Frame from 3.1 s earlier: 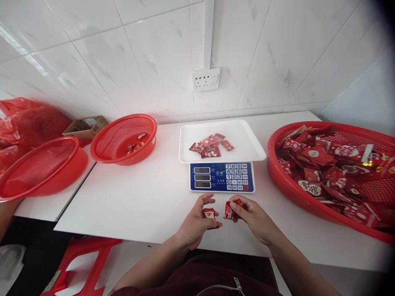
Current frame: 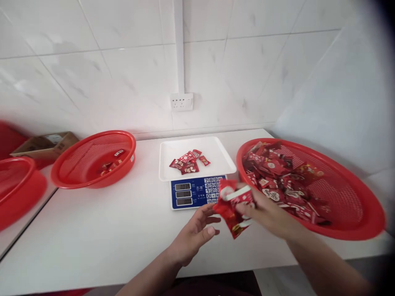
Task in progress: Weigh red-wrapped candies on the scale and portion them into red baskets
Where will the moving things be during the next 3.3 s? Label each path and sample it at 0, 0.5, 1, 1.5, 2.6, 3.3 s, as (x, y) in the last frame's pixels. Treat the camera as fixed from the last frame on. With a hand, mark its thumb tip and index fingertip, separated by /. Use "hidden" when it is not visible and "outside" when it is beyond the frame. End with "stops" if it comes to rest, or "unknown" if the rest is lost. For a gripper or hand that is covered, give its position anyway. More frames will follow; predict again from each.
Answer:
large red packet with white and gold patches: (231, 219) (199, 227) (193, 222) (199, 224) (201, 235) (196, 235)
red and white patterned candy packets: (240, 200) (215, 218) (219, 218) (282, 186) (213, 159) (212, 159)
left hand: (214, 228)/(216, 206) (189, 217)/(195, 210) (193, 224)/(196, 216) (193, 224)/(192, 223) (196, 232)/(198, 229) (193, 233)/(195, 229)
right hand: (235, 202)/(227, 189) (209, 217)/(205, 205) (216, 214)/(209, 201) (282, 183)/(273, 178) (209, 154)/(218, 162) (208, 151)/(210, 151)

